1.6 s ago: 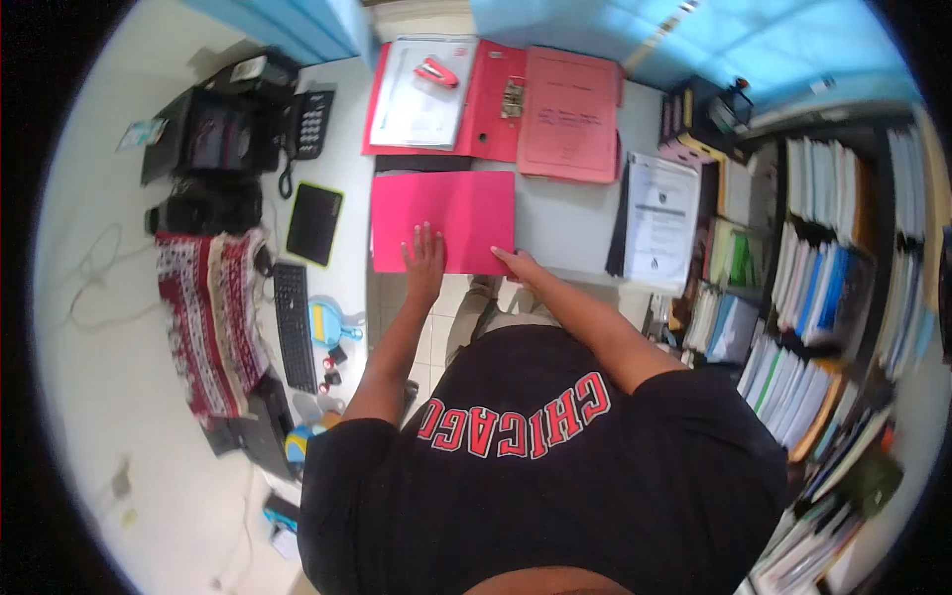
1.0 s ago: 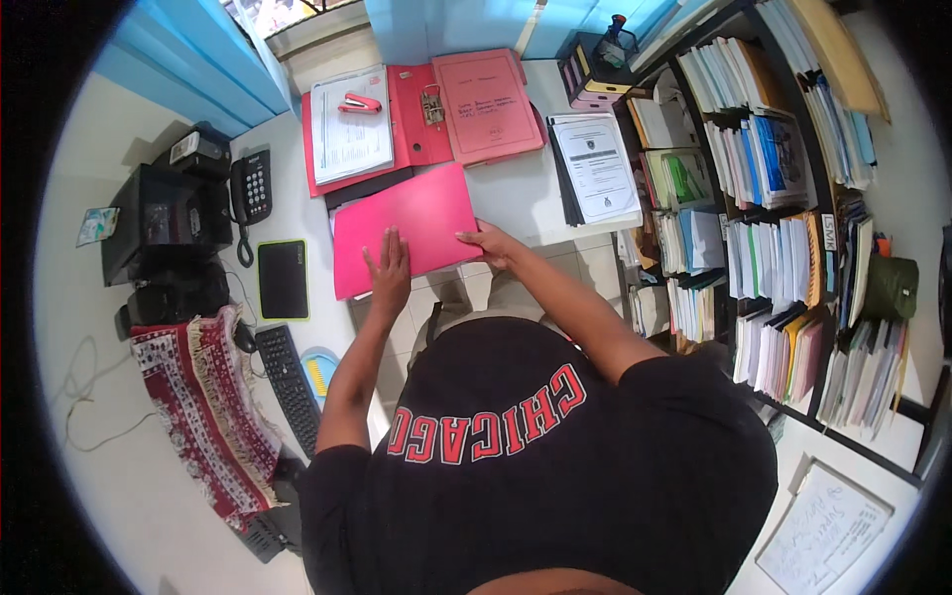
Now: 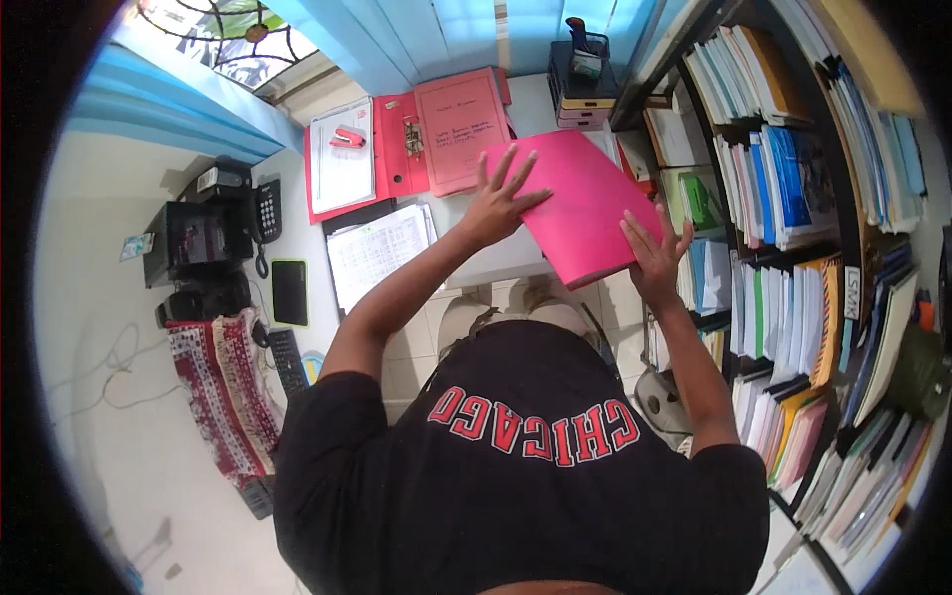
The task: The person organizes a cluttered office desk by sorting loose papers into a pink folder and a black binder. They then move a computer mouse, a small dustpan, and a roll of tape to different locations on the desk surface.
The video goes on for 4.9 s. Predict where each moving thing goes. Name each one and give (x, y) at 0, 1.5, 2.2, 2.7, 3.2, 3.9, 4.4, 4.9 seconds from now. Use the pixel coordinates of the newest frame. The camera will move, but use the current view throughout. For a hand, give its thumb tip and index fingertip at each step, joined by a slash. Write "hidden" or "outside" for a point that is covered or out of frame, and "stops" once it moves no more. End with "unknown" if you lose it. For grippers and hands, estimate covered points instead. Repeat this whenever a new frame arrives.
bright pink folder: (577, 205) (570, 182) stops
stack of white papers with printed tables: (382, 256) (382, 256) (380, 265) (385, 276) (393, 278) (388, 284) (351, 284) (350, 213)
left hand: (525, 207)/(552, 193) (421, 324)/(402, 321) (389, 293)/(378, 269) (387, 303)/(377, 282) (407, 306)/(414, 315) (396, 304)/(385, 309) (356, 326)/(322, 324) (342, 267)/(331, 257)
right hand: (628, 247)/(624, 221) (520, 248)/(510, 222) (418, 239)/(423, 200) (419, 248)/(433, 227) (416, 259)/(427, 230) (417, 271)/(432, 242) (379, 283)/(372, 281) (407, 219)/(391, 211)

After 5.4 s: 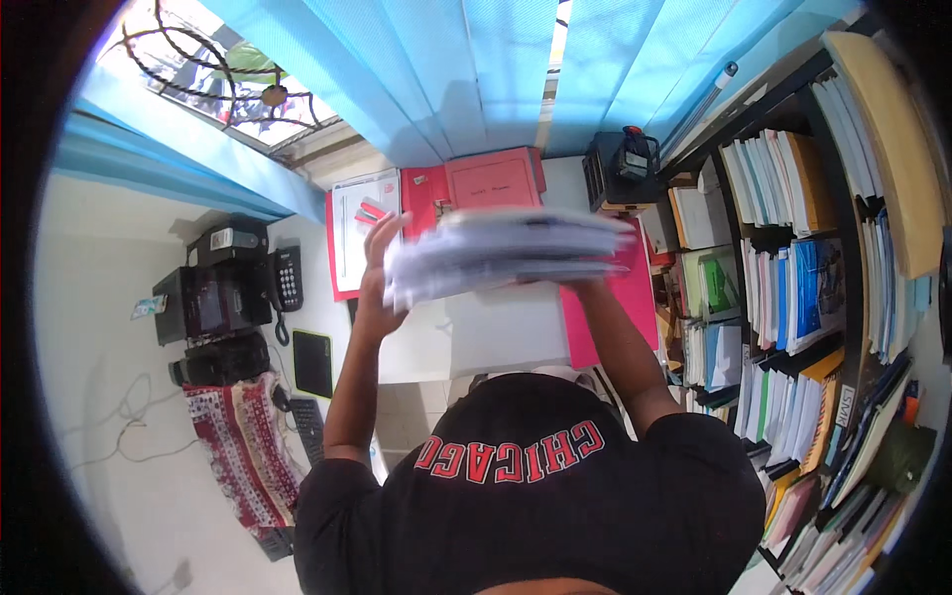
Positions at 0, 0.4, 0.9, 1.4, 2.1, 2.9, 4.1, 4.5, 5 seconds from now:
stack of white papers with printed tables: (503, 253) (507, 219) (499, 215) (496, 210) (486, 213) stops
small red stapler: (370, 213) (370, 213) (370, 213) (370, 213) (372, 214) (431, 332) (407, 334) stops
left hand: (426, 284)/(418, 254) (480, 224)/(459, 218) (474, 221)/(444, 211) (468, 238)/(446, 225) (393, 386)/(390, 376) (393, 351)/(391, 341) (354, 278)/(350, 278) (357, 265)/(350, 265) (352, 268)/(347, 267)
right hand: (523, 256)/(512, 223) (531, 213)/(533, 204) (524, 213)/(544, 211) (526, 209)/(546, 201) (388, 223)/(397, 207) (460, 341)/(460, 319) (399, 285)/(391, 252) (383, 286)/(376, 254) (374, 250)/(374, 241)

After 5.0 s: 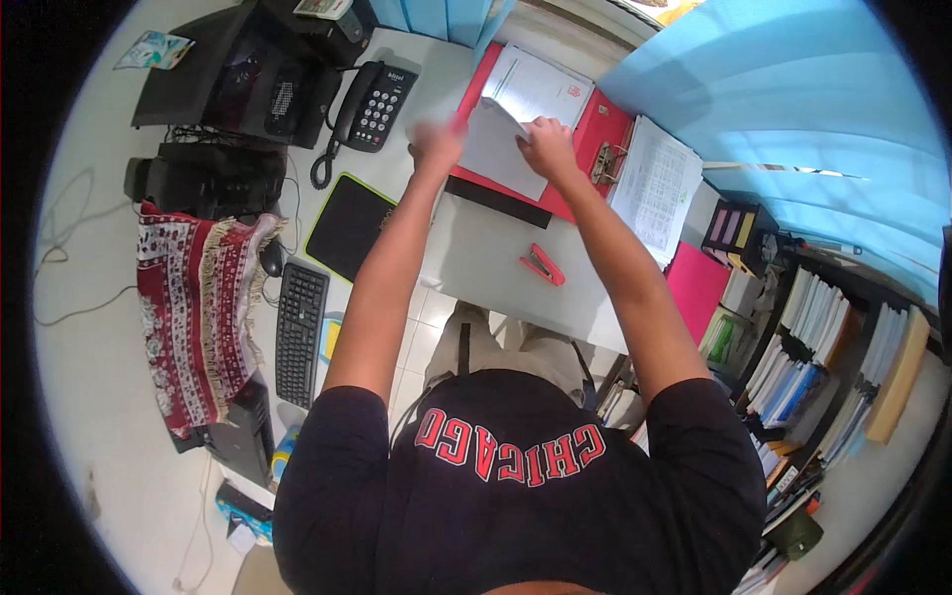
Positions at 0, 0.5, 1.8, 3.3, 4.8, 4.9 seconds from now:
stack of white papers with red stamp: (525, 119) (521, 117) (522, 119) (504, 179) (638, 182) (637, 183)
left hand: (462, 140)/(449, 134) (446, 169)/(442, 153) (459, 147)/(440, 146) (469, 216)/(455, 225) (620, 205)/(600, 200) (620, 210)/(599, 205)
right hand: (518, 142)/(523, 132) (493, 167)/(497, 139) (544, 166)/(563, 167) (528, 226)/(524, 238) (660, 220)/(655, 218) (655, 224)/(656, 221)

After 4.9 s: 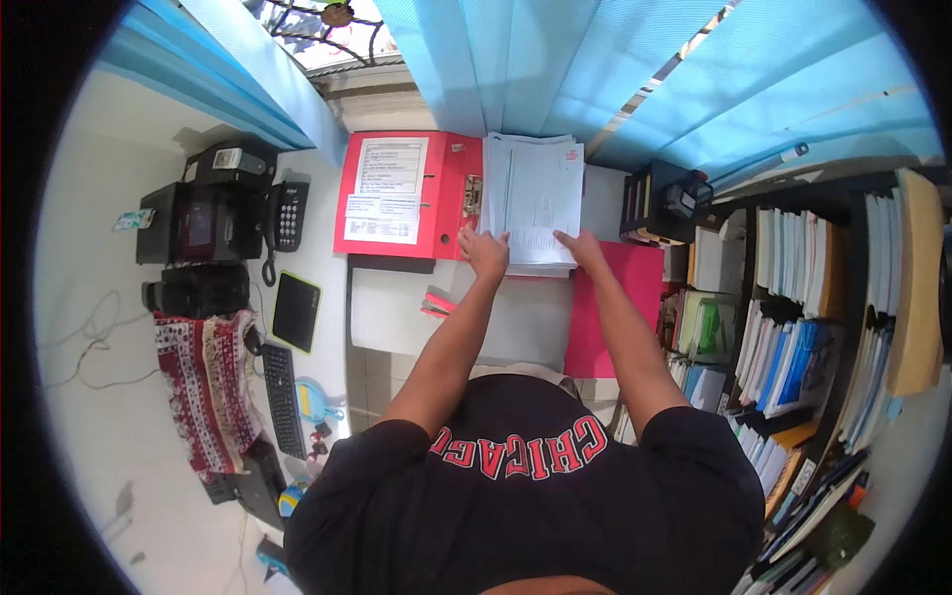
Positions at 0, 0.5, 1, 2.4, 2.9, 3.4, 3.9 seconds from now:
black lever-arch binder with red interior: (458, 196) (458, 196) (458, 196) (459, 200) (455, 198) (449, 199) (519, 188)
left hand: (506, 235)/(489, 237) (493, 246)/(473, 248) (458, 277)/(452, 262) (360, 238)/(347, 236) (344, 228)/(338, 229) (410, 223)/(401, 219) (557, 235)/(548, 219)
right hand: (553, 233)/(563, 230) (542, 240)/(576, 235) (553, 239)/(574, 223) (424, 246)/(437, 233) (512, 241)/(529, 224) (511, 246)/(525, 224) (579, 265)/(595, 248)

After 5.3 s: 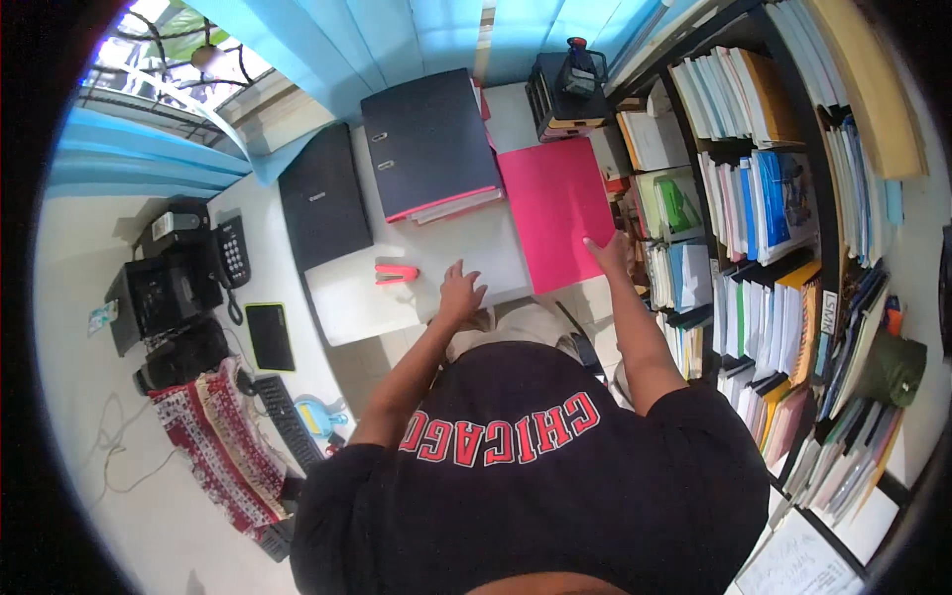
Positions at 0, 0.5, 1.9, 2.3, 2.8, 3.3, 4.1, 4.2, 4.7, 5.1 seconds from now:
bright pink folder: (559, 213) (555, 213) (592, 242) (598, 255) (380, 281) (309, 213) (320, 186) (317, 189) stops
left hand: (484, 290)/(476, 272) (537, 273)/(517, 275) (568, 283)/(587, 264) (555, 284)/(579, 251) (367, 332)/(357, 301) (295, 259)/(300, 241) (319, 246)/(321, 218) (317, 248)/(317, 220) (406, 285)/(399, 262) (499, 254)/(522, 228)
right hand: (582, 238)/(617, 226) (577, 247)/(615, 243) (637, 267)/(631, 250) (660, 252)/(642, 233) (472, 279)/(424, 263) (359, 242)/(337, 230) (352, 241)/(332, 218) (351, 246)/(331, 225) (546, 295)/(539, 271) (602, 252)/(604, 224)

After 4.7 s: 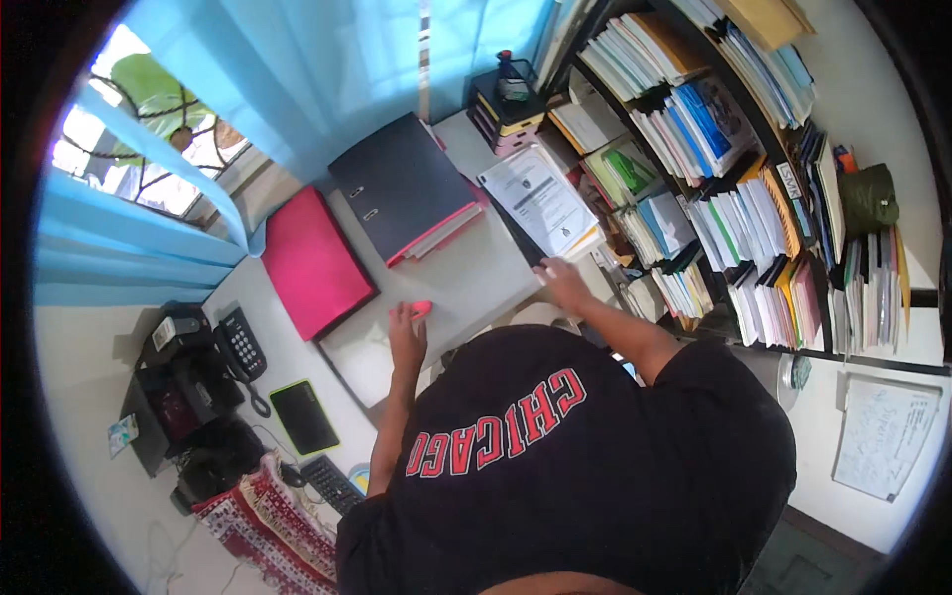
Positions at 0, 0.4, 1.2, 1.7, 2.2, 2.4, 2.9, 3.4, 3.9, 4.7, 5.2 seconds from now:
document bundle with crest cover page: (540, 202) (540, 202) (533, 214) (543, 234) (552, 237) (560, 231) (587, 216) (375, 265) (314, 265) (299, 259) (310, 257)
left hand: (423, 322)/(409, 303) (496, 265)/(508, 234) (516, 270)/(511, 241) (531, 283)/(512, 261) (527, 298)/(517, 266) (527, 295)/(524, 252) (545, 261)/(545, 240) (352, 322)/(345, 302) (301, 317)/(302, 293) (332, 322)/(302, 289) (313, 295)/(289, 290)
right hand: (550, 285)/(536, 267) (582, 232)/(574, 207) (553, 232)/(567, 210) (564, 262)/(581, 250) (571, 240)/(560, 244) (578, 234)/(566, 236) (610, 205)/(590, 205) (419, 243)/(412, 238) (344, 260)/(355, 253) (352, 299)/(320, 274) (353, 264)/(368, 249)

